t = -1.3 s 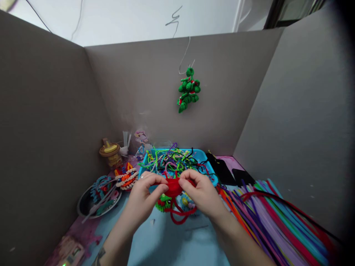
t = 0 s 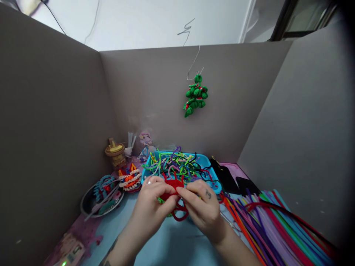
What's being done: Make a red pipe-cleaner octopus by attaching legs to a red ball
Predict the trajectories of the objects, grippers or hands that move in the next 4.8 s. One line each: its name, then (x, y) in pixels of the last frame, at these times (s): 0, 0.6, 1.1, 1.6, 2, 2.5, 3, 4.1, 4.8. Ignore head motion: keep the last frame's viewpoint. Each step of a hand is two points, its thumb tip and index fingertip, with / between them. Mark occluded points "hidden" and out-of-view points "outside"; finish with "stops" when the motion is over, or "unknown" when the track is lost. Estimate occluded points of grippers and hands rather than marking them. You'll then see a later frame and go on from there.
red woven pipe-cleaner octopus body: (172, 188) (173, 181) (174, 190) (172, 195) (171, 192) (174, 196) (172, 177) (170, 177) (172, 185)
left hand: (175, 194)/(177, 201) (173, 194)/(177, 195) (170, 200)/(173, 189) (168, 204)/(165, 195) (170, 204)/(168, 197) (172, 203)/(171, 182) (173, 193)/(173, 195) (168, 191)/(171, 199) (174, 192)/(176, 192)
right hand: (186, 196)/(176, 189) (183, 190)/(180, 197) (185, 188)/(183, 195) (185, 184)/(184, 187) (182, 189)/(179, 194) (182, 186)/(183, 194) (178, 194)/(175, 194) (178, 198)/(178, 196) (180, 189)/(177, 189)

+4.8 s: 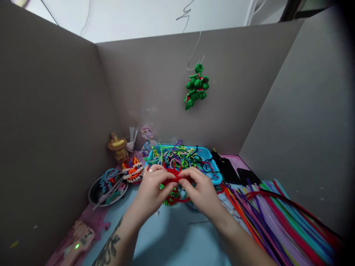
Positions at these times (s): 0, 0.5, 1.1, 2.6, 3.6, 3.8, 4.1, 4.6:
red woven pipe-cleaner octopus body: (173, 176) (173, 178) (171, 176) (175, 182) (178, 176) (179, 163) (171, 168) (166, 174)
left hand: (175, 182)/(178, 183) (175, 181)/(176, 184) (175, 180)/(175, 184) (170, 185)/(168, 171) (167, 173)/(161, 167) (179, 180)/(172, 167) (176, 178)/(167, 157) (168, 185)/(165, 163)
right hand: (181, 179)/(178, 180) (180, 180)/(179, 184) (183, 182)/(173, 178) (187, 171)/(182, 175) (188, 167)/(188, 174) (192, 164)/(191, 169) (180, 173)/(181, 177) (174, 180)/(178, 184)

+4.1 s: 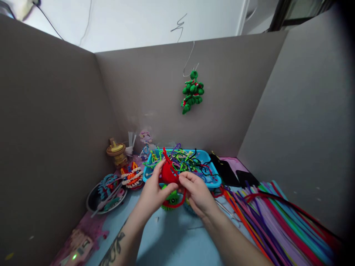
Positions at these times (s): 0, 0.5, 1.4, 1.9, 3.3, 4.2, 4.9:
red woven pipe-cleaner octopus body: (169, 173) (164, 178) (166, 183) (165, 179) (166, 173) (167, 173) (172, 169)
left hand: (175, 183)/(165, 161) (167, 190)/(164, 168) (168, 195)/(169, 174) (166, 190)/(164, 169) (167, 181)/(163, 165) (168, 181)/(164, 166) (175, 182)/(177, 178)
right hand: (178, 177)/(180, 182) (173, 185)/(176, 188) (175, 197)/(175, 192) (173, 187)/(180, 186) (177, 178)/(179, 174) (178, 180)/(179, 179) (180, 176)/(180, 179)

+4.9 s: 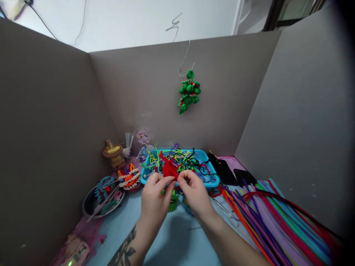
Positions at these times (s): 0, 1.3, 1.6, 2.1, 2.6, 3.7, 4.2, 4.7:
red woven pipe-cleaner octopus body: (170, 171) (168, 172) (169, 171) (167, 171) (168, 172) (172, 185) (172, 191) (173, 192)
left hand: (172, 183)/(175, 179) (172, 182)/(176, 180) (174, 181)/(177, 183) (169, 180)/(171, 181) (168, 180)/(170, 180) (167, 181)/(169, 185) (168, 182)/(168, 189) (169, 184)/(171, 183)
right hand: (177, 177)/(178, 180) (177, 176)/(178, 180) (177, 176)/(178, 181) (174, 181)/(175, 181) (175, 184)/(173, 186) (172, 187)/(171, 185) (174, 188)/(174, 190) (175, 185)/(175, 188)

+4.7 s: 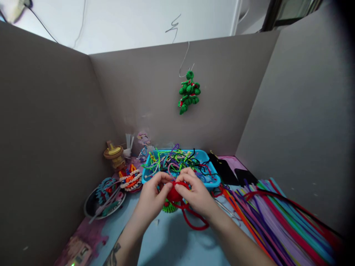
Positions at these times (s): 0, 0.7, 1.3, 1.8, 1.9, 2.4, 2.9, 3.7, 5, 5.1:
red woven pipe-cleaner octopus body: (175, 192) (177, 190) (178, 186) (177, 180) (178, 179) (176, 179) (176, 187) (176, 191) (169, 178) (168, 178)
left hand: (171, 184)/(172, 183) (172, 184)/(178, 185) (171, 184)/(174, 183) (171, 184)/(176, 182) (172, 184)/(176, 183) (171, 185)/(174, 186) (170, 184)/(172, 188) (173, 188)/(174, 195) (175, 179)/(170, 173) (175, 179)/(170, 174)
right hand: (177, 185)/(177, 189) (179, 186)/(177, 189) (177, 186)/(176, 188) (179, 184)/(177, 185) (179, 185)/(177, 186) (178, 188)/(175, 187) (178, 184)/(177, 185) (179, 180)/(178, 185) (177, 182)/(177, 178) (178, 180)/(177, 176)

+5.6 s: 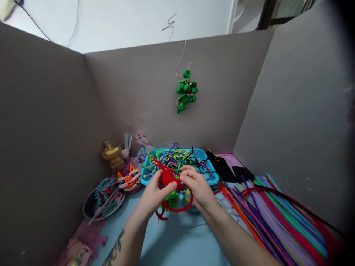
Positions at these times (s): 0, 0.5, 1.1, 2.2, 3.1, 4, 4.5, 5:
red woven pipe-cleaner octopus body: (170, 179) (168, 174) (167, 172) (175, 172) (169, 173) (167, 174) (167, 173) (169, 171)
left hand: (177, 182)/(171, 173) (169, 176)/(167, 171) (165, 174)/(166, 172) (165, 174)/(162, 173) (175, 185)/(177, 182) (173, 184)/(176, 184) stops
right hand: (180, 177)/(180, 181) (183, 170)/(183, 176) (184, 168)/(183, 167) (186, 169)/(186, 175) (180, 176)/(180, 182) (178, 176)/(180, 178) (177, 178)/(174, 176) (177, 178)/(176, 182)

